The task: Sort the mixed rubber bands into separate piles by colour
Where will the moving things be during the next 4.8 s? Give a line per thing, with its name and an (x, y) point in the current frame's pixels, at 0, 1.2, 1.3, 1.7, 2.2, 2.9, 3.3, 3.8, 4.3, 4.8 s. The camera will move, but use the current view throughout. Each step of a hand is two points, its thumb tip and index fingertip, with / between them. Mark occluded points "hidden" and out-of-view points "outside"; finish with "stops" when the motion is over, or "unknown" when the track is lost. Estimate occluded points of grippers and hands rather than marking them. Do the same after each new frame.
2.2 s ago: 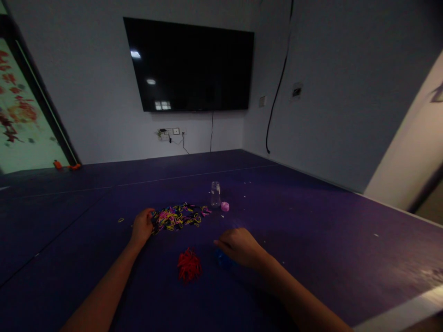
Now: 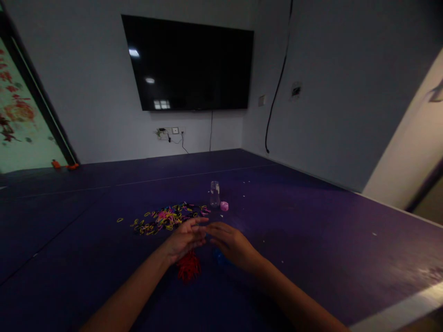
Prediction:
yellow rubber band: (120, 219) hidden hidden (131, 223) hidden hidden hidden hidden hidden hidden
left hand: (206, 235)/(207, 220) (124, 225)/(128, 222) (125, 225)/(128, 222) (128, 221)/(134, 220) (147, 215)/(148, 219) (160, 223)/(161, 224) (157, 221)/(159, 224) (157, 219)/(158, 222) (169, 221)/(173, 221) (199, 248)/(205, 249)
right hand: (212, 241)/(201, 231) (222, 241)/(217, 247) (222, 241)/(217, 247) (221, 240)/(217, 246) (220, 246)/(215, 250) (216, 241)/(224, 247) (216, 241)/(223, 247) (209, 266)/(209, 266) (212, 241)/(204, 232) (210, 247)/(206, 249)

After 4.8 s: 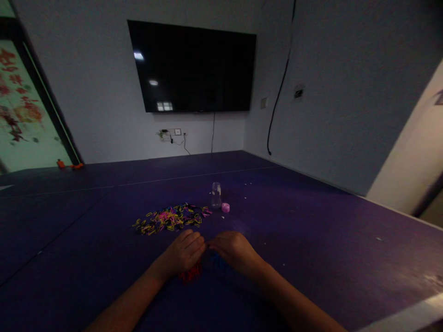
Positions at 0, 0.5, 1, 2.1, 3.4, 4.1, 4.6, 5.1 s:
left hand: (200, 249)/(207, 250) (162, 223)/(162, 226) (165, 223)/(166, 227) (180, 230)/(188, 225) (155, 215)/(158, 213) (163, 215)/(164, 220) (166, 216)/(166, 213) (161, 213)/(161, 220)
right hand: (211, 248)/(208, 250) (222, 246)/(220, 253) (218, 241)/(218, 248) (215, 238)/(211, 237) (225, 227)/(228, 242) (221, 230)/(228, 243) stops

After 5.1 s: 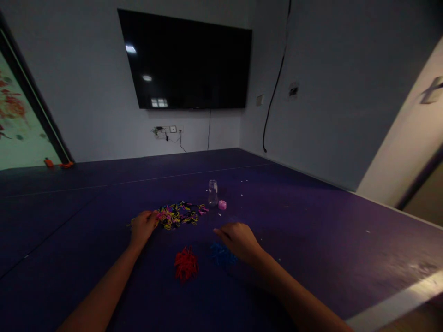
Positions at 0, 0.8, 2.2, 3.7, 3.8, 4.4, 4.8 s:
left hand: (156, 212)/(157, 219) (158, 215)/(160, 212) (188, 240)/(200, 230) (160, 215)/(160, 219) (162, 215)/(165, 215) (165, 218)/(168, 213) (166, 217)/(170, 214)
right hand: (216, 230)/(224, 242) (216, 231)/(224, 243) (210, 235)/(212, 241) (215, 239)/(223, 246) stops

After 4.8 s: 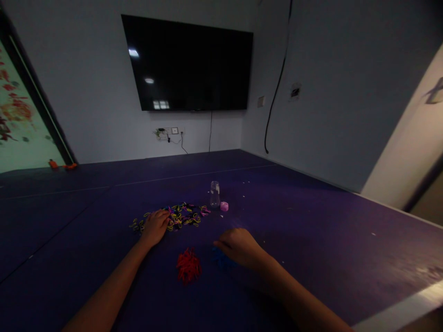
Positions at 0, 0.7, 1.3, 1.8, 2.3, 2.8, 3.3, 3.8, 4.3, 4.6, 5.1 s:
blue rubber band: hidden hidden hidden (188, 223) (208, 240) (209, 244) (211, 245) (210, 246) (214, 255) hidden hidden
left hand: (167, 219)/(171, 216) (167, 220)/(171, 218) (167, 218)/(170, 216) (188, 224)/(186, 218) (210, 243)/(209, 225) (211, 245)/(209, 227) (211, 246)/(211, 230) (210, 246)/(209, 233) (201, 234)/(199, 228) (208, 241)/(207, 232) (211, 245)/(211, 235)
right hand: (216, 243)/(223, 250) (215, 243)/(223, 249) (215, 242)/(224, 249) (215, 238)/(208, 232) (210, 243)/(204, 239) (211, 244)/(211, 246) (214, 245)/(211, 245) (215, 248)/(211, 246) (213, 252)/(214, 254) (210, 248)/(208, 243) (209, 249)/(210, 247)

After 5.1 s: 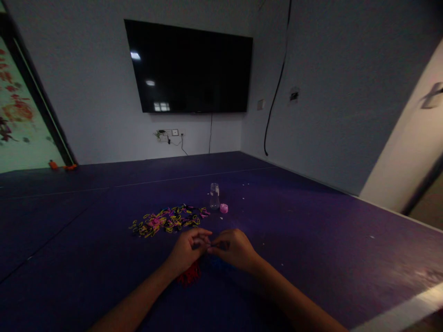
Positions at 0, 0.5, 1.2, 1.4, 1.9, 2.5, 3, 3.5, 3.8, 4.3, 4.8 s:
pink rubber band: (209, 246) (211, 243) (222, 226) (217, 232) (217, 234) (217, 233) (217, 232) (210, 241) (209, 243) (211, 244) (212, 245)
left hand: (211, 247)/(211, 237) (210, 247)/(213, 241) (171, 222)/(174, 217) (170, 221)/(172, 219) (171, 222)/(174, 216) (168, 221)/(170, 219) (173, 220)/(174, 216) (200, 244)/(208, 242) (202, 248)/(208, 247) (205, 256)/(209, 257) (176, 223)/(183, 216)
right hand: (209, 251)/(209, 249) (209, 247)/(211, 249) (221, 223)/(218, 234) (219, 227)/(216, 235) (217, 234)/(216, 236) (218, 235)/(218, 235) (217, 233)/(216, 233) (210, 247)/(208, 244) (210, 245)/(208, 248) (215, 250)/(210, 256) (216, 243)/(212, 248)

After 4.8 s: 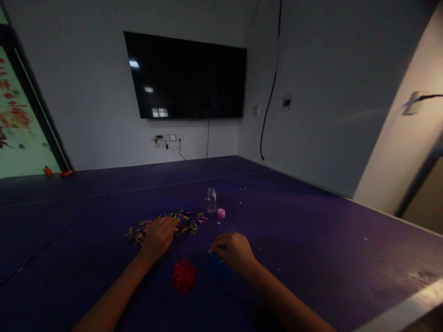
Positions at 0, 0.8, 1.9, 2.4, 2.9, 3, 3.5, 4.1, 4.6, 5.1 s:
pink rubber band: (210, 251) (215, 242) (213, 241) (213, 243) (213, 244) (213, 245) (213, 246) hidden hidden hidden
blue rubber band: hidden hidden hidden hidden hidden hidden hidden hidden (172, 217) (187, 209)
left hand: (174, 229)/(181, 222) (161, 226)/(162, 229) (171, 225)/(172, 223) (172, 224)/(175, 225) (171, 225)/(176, 224) (171, 225)/(176, 224) (172, 225)/(177, 222) (171, 225)/(177, 223) (170, 223)/(176, 220) (183, 213)/(185, 210)
right hand: (213, 249)/(209, 254) (218, 241)/(216, 244) (216, 240)/(215, 245) (217, 240)/(216, 247) (218, 241)/(218, 249) (217, 243)/(217, 250) (215, 244)/(216, 252) (222, 258)/(218, 260) (217, 236)/(219, 245) (191, 213)/(185, 206)

